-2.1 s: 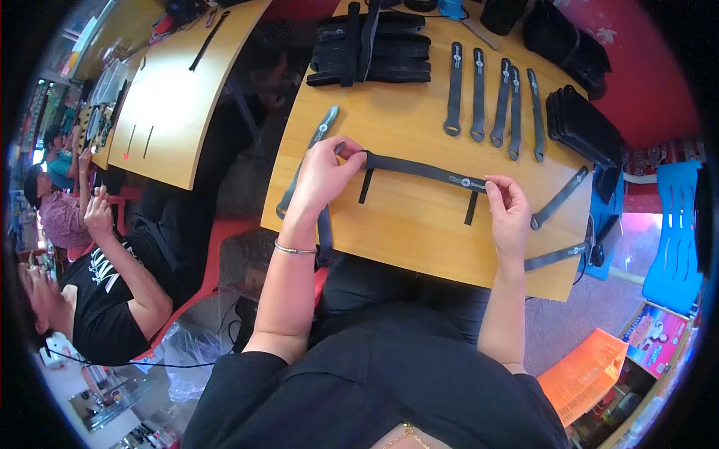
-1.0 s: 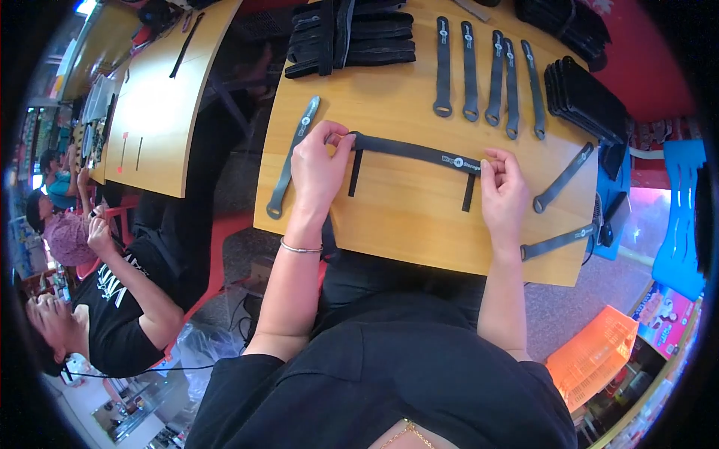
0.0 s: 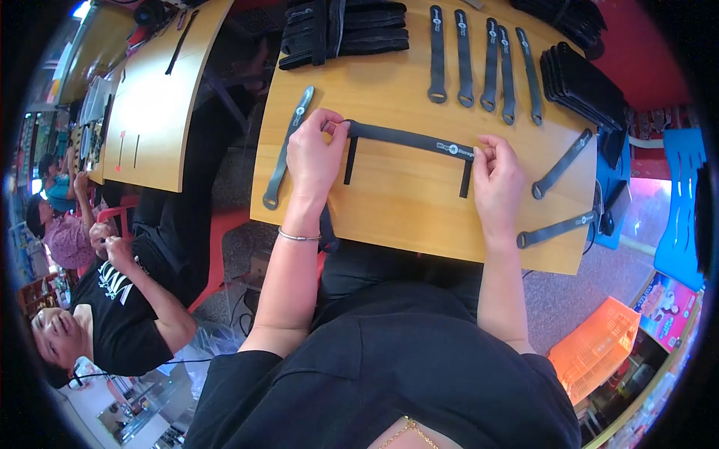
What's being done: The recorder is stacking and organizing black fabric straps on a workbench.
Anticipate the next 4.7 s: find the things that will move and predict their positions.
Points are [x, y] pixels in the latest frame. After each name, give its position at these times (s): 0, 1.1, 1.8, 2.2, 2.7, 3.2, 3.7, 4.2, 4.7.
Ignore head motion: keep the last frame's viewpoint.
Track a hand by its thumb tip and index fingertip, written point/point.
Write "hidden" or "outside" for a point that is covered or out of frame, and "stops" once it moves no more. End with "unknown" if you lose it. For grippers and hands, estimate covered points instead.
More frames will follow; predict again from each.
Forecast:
black fabric strap with white logo: [326, 222] [335, 221] [336, 219] [332, 216] [319, 216] [411, 188] [427, 188] [422, 178] [414, 150]
left hand: [347, 121]/[339, 120] [351, 121]/[343, 118] [350, 121]/[344, 118] [348, 121]/[340, 118] [337, 121]/[346, 112] [406, 184]/[436, 159] [375, 188]/[380, 173] [359, 174]/[365, 170] [350, 136]/[349, 132]
right hand: [481, 150]/[486, 139] [484, 146]/[486, 134] [364, 168]/[372, 125] [455, 186]/[473, 146] [449, 189]/[448, 157] [434, 178]/[439, 164] [503, 178]/[503, 167] [507, 179]/[505, 171] [492, 163]/[491, 158]

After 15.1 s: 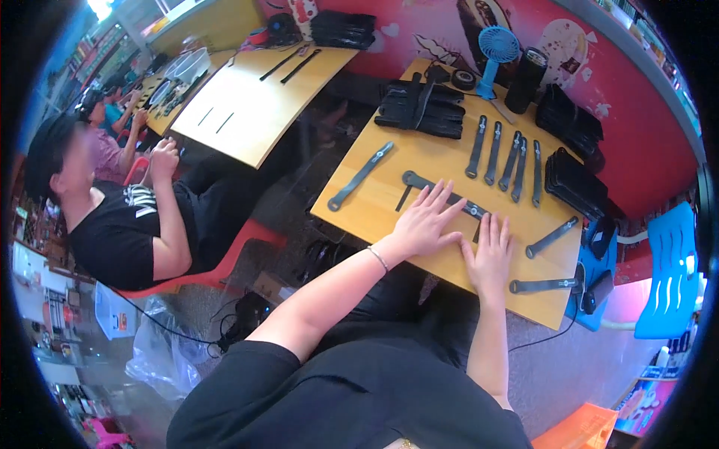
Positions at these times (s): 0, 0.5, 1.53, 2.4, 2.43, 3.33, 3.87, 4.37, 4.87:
left hand: [463, 232]/[466, 195] [462, 221]/[472, 187] [443, 201]/[450, 185] [441, 212]/[447, 186] [441, 212]/[447, 186] [468, 281]/[494, 261] [601, 239]/[573, 221] [158, 365]/[160, 355] [452, 265]/[465, 248]
right hand: [466, 238]/[493, 213] [482, 233]/[505, 212] [495, 231]/[499, 238] [493, 236]/[497, 237] [492, 236]/[497, 237] [491, 236]/[491, 236] [499, 232]/[503, 226] [569, 268]/[576, 261] [556, 295]/[563, 284]

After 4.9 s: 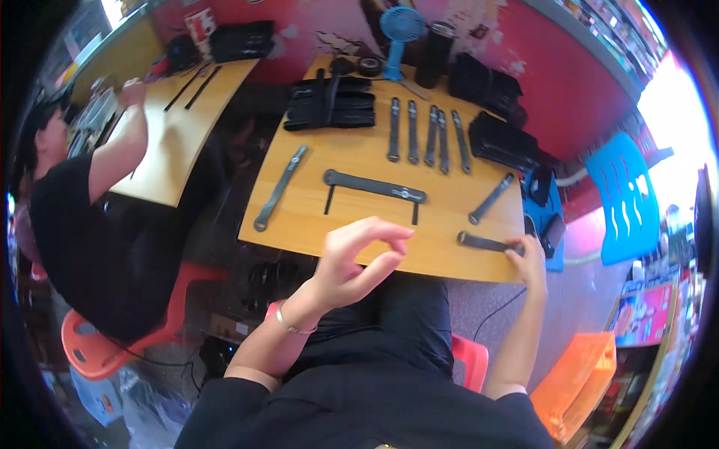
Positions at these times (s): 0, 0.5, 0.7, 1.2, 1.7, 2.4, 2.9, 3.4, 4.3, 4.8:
black fabric strap with white logo: [491, 245] [438, 283] [423, 266] [391, 222] [374, 206] stops
left hand: [402, 255]/[410, 234] [419, 244]/[416, 201] [408, 240]/[420, 240] [350, 206]/[352, 197] [330, 193]/[334, 184] [326, 186]/[326, 182] stops
right hand: [513, 253]/[517, 241] [462, 269]/[455, 260] [453, 263]/[448, 253] [444, 224]/[442, 220] [437, 213]/[433, 205] [435, 208]/[435, 202] [434, 210]/[433, 204] [433, 208]/[438, 203] stops

